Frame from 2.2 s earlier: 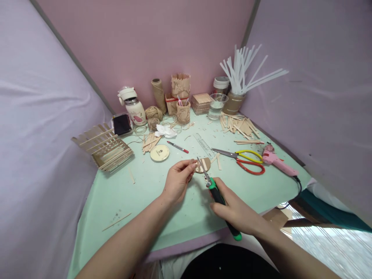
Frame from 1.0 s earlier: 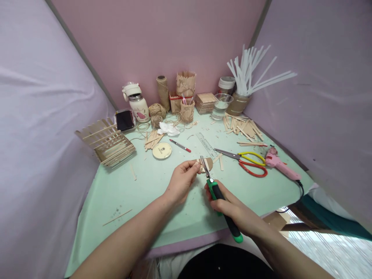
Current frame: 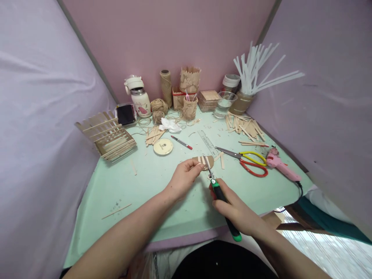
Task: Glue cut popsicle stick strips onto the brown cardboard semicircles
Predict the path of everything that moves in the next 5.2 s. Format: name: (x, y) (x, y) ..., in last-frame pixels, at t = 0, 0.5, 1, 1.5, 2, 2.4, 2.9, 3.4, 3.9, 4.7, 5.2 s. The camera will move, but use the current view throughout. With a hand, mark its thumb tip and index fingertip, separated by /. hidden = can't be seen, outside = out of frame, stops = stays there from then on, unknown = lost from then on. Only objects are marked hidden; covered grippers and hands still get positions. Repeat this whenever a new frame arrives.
green and black pruning shears: (221, 198) (226, 198) (229, 201) (229, 203) (241, 197) (236, 200) (230, 198) (231, 198) (232, 199) (225, 197) (220, 192)
left hand: (208, 163)/(204, 170) (208, 164)/(208, 170) (209, 164)/(208, 170) (210, 167)/(207, 174) (209, 165)/(207, 172) (210, 165)/(207, 171) (212, 167)/(210, 172) (211, 171)/(214, 172) (213, 172)/(212, 175) (208, 161)/(207, 169) (210, 164)/(205, 175)
right hand: (215, 201)/(214, 194) (221, 204)/(219, 197) (224, 207)/(219, 200) (225, 210)/(220, 201) (236, 205)/(229, 197) (234, 208)/(223, 196) (231, 207)/(226, 195) (232, 207)/(228, 196) (232, 207)/(231, 199) (223, 204)/(220, 192) (218, 196)/(218, 187)

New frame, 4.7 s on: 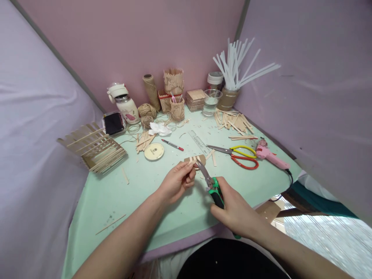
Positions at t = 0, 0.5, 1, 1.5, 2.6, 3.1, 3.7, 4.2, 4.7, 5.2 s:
green and black pruning shears: (217, 195) (212, 191) (213, 190) (212, 191) (214, 193) (214, 194) (221, 193) (212, 191) (206, 191) (205, 190)
short popsicle stick strip: (194, 163) (193, 164) (195, 164) (194, 164) (196, 165) (197, 165) (201, 167) (195, 165) (191, 163) (190, 162)
left hand: (196, 162)/(196, 170) (198, 165)/(195, 176) (200, 167)/(197, 178) (200, 168)/(199, 178) (199, 169)/(200, 176) (200, 170)/(201, 176) (201, 170)/(205, 173) (198, 167)/(201, 174) (196, 168)/(200, 172) (195, 167)/(200, 170)
right hand: (216, 203)/(212, 191) (210, 196)/(210, 187) (211, 197)/(210, 187) (211, 198)/(210, 188) (212, 201)/(212, 191) (213, 201)/(214, 193) (218, 198)/(214, 189) (211, 199)/(208, 189) (204, 199)/(204, 188) (204, 198)/(204, 188)

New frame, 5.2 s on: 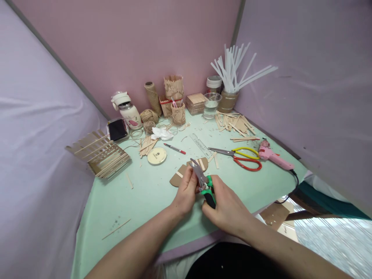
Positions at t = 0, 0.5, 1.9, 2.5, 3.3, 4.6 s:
green and black pruning shears: (208, 193) (208, 192) (219, 192) (221, 193) (223, 195) (230, 194)
short popsicle stick strip: (192, 165) (192, 165) (195, 167) (196, 169) (197, 170) (200, 172)
left hand: (198, 170)/(202, 172) (198, 169)/(201, 174) (199, 169)/(203, 171) (201, 172)/(204, 176) (201, 172)/(204, 179) (205, 174)/(209, 177)
right hand: (208, 201)/(207, 191) (206, 199)/(208, 191) (218, 197)/(218, 189) (221, 200)/(220, 192) (223, 203)/(223, 195) (231, 200)/(228, 192)

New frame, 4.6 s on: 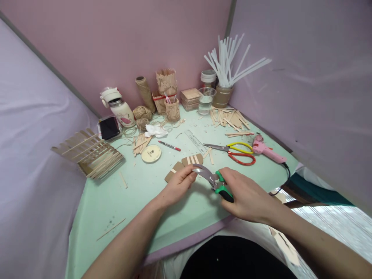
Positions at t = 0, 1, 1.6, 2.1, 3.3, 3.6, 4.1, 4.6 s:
green and black pruning shears: (224, 190) (225, 191) (230, 186) (234, 180) stops
short popsicle stick strip: (194, 169) (195, 171) (199, 169) (188, 168) (178, 176) (176, 177) (176, 179) (176, 176)
left hand: (199, 171)/(203, 174) (200, 175)/(203, 180) (198, 170)/(202, 174) (188, 164)/(195, 164) (178, 179)/(180, 183) (169, 174)/(175, 173) (171, 176)/(175, 178) (177, 179)/(172, 173)
right hand: (225, 195)/(222, 188) (228, 199)/(225, 192) (229, 193)/(229, 186) (230, 186)/(231, 180) stops

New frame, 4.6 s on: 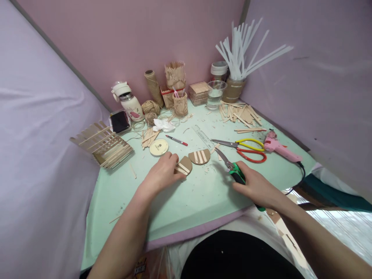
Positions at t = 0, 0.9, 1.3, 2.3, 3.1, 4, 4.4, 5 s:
green and black pruning shears: (239, 176) (238, 175) (238, 175) (262, 162) (260, 167) (242, 154) stops
short popsicle stick strip: hidden hidden hidden hidden hidden (188, 154) (183, 156) (166, 148)
left hand: (183, 172)/(179, 166) (184, 171)/(182, 169) (183, 171)/(181, 169) (195, 157)/(195, 159) (215, 148)/(214, 152) (189, 158)/(186, 144) (181, 156)/(184, 158) (172, 149)/(170, 144)
right hand: (234, 182)/(239, 176) (235, 182)/(240, 176) (235, 183)/(240, 176) (252, 167)/(247, 157) (252, 169)/(249, 157) (199, 151)/(196, 146) (188, 152)/(185, 157) (190, 158)/(198, 171)

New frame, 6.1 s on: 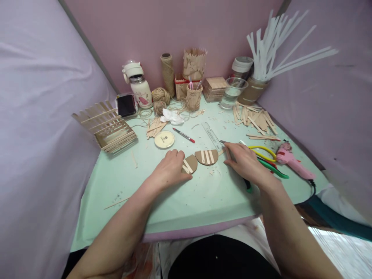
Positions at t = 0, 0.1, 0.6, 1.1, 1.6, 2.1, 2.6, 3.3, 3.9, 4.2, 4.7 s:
short popsicle stick strip: hidden hidden hidden hidden hidden hidden (180, 152) (199, 162) (208, 163) (205, 166) (208, 162)
left hand: (190, 174)/(184, 165) (187, 171)/(184, 165) (184, 170)/(185, 163) (181, 167)/(182, 169) (177, 153)/(177, 154) (183, 169)/(180, 163) (184, 143)/(190, 147) (202, 155)/(209, 160) (207, 158)/(212, 162) (209, 164)/(209, 159) (209, 161)/(209, 164)
right hand: (227, 159)/(223, 145) (226, 159)/(221, 145) (216, 164)/(210, 152) (207, 170)/(202, 159) (191, 173)/(187, 160) (189, 170)/(186, 160) (192, 167)/(192, 151) (199, 169)/(203, 145) (205, 171)/(217, 144) (202, 176)/(209, 150) (216, 162)/(212, 164)

